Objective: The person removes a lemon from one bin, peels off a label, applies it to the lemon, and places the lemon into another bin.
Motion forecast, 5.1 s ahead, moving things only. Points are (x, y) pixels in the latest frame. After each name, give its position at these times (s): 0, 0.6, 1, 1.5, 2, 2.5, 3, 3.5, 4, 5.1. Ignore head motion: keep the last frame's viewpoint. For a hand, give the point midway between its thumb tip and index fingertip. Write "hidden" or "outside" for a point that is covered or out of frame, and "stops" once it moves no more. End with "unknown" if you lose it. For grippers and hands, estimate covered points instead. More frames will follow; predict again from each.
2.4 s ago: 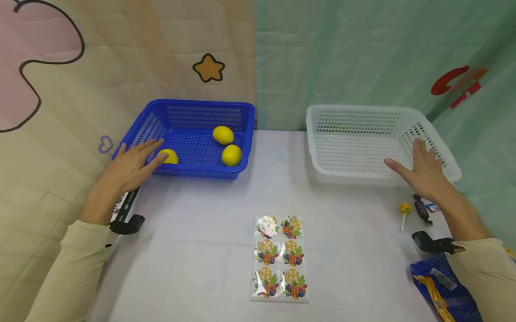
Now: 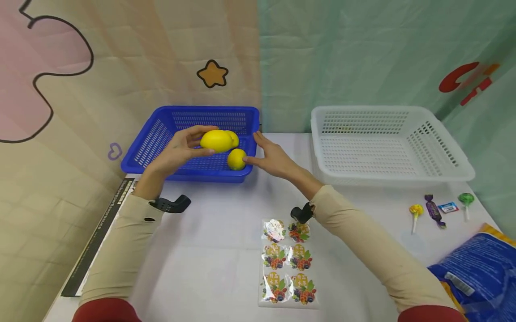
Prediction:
yellow lemon: (216, 141) (267, 151) (284, 172) (284, 189) (285, 191) stops
sheet of fruit stickers: (288, 262) (288, 262) (288, 262) (288, 262) (288, 262) (287, 257) (295, 225) (299, 225) (293, 268) (291, 269)
colorful fruit sticker: (274, 231) (274, 231) (274, 231) (274, 231) (274, 231) (277, 227) (283, 199) (284, 197) (286, 191) (285, 191)
colorful fruit sticker: (299, 232) (299, 232) (299, 232) (299, 232) (299, 232) (300, 228) (309, 200) (312, 198) (304, 235) (301, 237)
colorful fruit sticker: (274, 257) (274, 257) (274, 257) (274, 257) (274, 257) (275, 252) (282, 224) (285, 223) (279, 263) (277, 264)
left hand: (213, 140) (263, 151) (281, 172) (281, 189) (283, 190) (284, 192) (284, 188) (280, 192) (280, 188) (276, 186)
right hand: (247, 145) (269, 151) (286, 172) (287, 189) (298, 209) (299, 230) (306, 203) (310, 202) (306, 237) (274, 194)

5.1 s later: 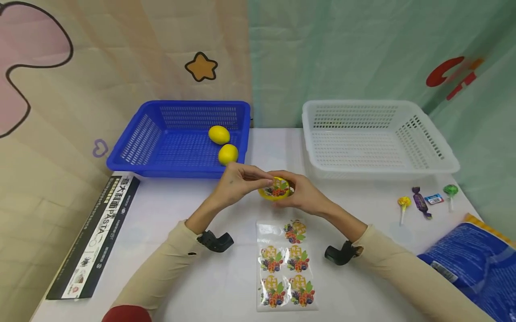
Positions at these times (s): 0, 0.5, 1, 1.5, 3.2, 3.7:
yellow lemon: (275, 190) (276, 190) (282, 190) (292, 181) (341, 165) (331, 165)
colorful fruit sticker: (277, 187) (277, 189) (284, 191) (297, 182) (344, 165) (334, 165)
left hand: (269, 182) (275, 183) (280, 184) (291, 187) (342, 165) (341, 159)
right hand: (266, 190) (267, 191) (273, 191) (283, 183) unknown

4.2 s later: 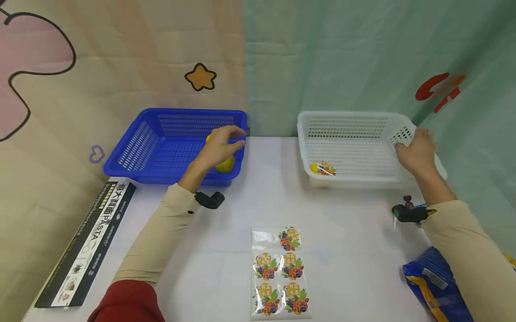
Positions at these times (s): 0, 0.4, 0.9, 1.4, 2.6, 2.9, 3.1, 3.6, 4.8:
yellow lemon: (226, 163) (225, 162) (227, 157) (217, 143) (274, 190) (275, 191) (274, 192) (274, 197) (273, 204)
colorful fruit sticker: (289, 239) (289, 239) (289, 239) (289, 239) (289, 239) (289, 239) (289, 239) (290, 236) (280, 202)

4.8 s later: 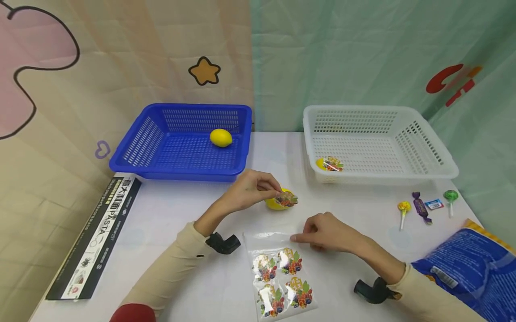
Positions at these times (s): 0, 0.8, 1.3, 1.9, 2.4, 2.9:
yellow lemon: (279, 200) (280, 191) (282, 189) (281, 191) (281, 191) (286, 190)
colorful fruit sticker: (286, 199) (282, 190) (283, 186) (282, 191) (282, 191) (289, 190)
left hand: (278, 195) (272, 188) (276, 181) (280, 177) (280, 179) (285, 191)
right hand: (298, 239) (273, 193) (275, 188) (274, 191) (275, 192) (280, 192)

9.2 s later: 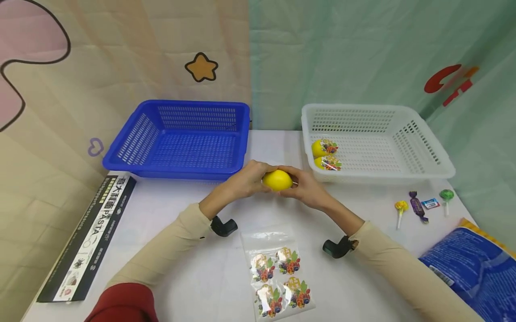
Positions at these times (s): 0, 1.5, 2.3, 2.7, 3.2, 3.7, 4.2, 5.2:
yellow lemon: (277, 181) (275, 192) hidden hidden hidden (275, 194) (275, 194) (273, 189)
sheet of fruit stickers: (277, 271) (279, 232) (283, 199) (288, 195) (290, 189) (270, 255) (270, 263) (270, 263)
colorful fruit sticker: (262, 267) (265, 227) (269, 193) (274, 187) (278, 182) (273, 180) (271, 184) (275, 187)
left hand: (275, 181) (274, 181) (275, 164) (275, 181) (272, 178) (268, 173) (268, 176) (273, 181)
right hand: (275, 181) (286, 208) (294, 200) (298, 196) (299, 193) (277, 248) (296, 199) (264, 190)

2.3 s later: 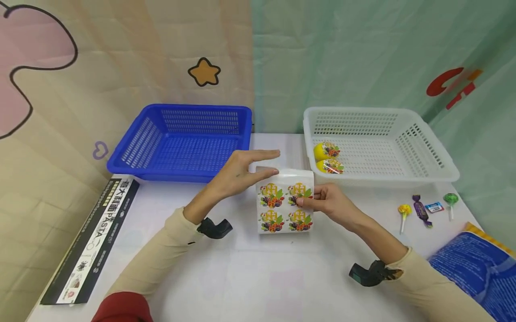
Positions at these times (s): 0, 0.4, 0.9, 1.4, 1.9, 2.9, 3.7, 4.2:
sheet of fruit stickers: (285, 202) (289, 198) (292, 192) (272, 259) (272, 266) stops
colorful fruit sticker: (271, 196) (276, 190) (280, 185) (275, 182) (273, 187) (277, 190) (281, 191) (285, 190)
left hand: (277, 167) (277, 184) (274, 181) (269, 176) (269, 179) (275, 184) (280, 182) (282, 193)
right hand: (296, 203) (300, 199) (301, 195) (279, 251) (298, 201) (266, 193) (269, 192) (272, 195)

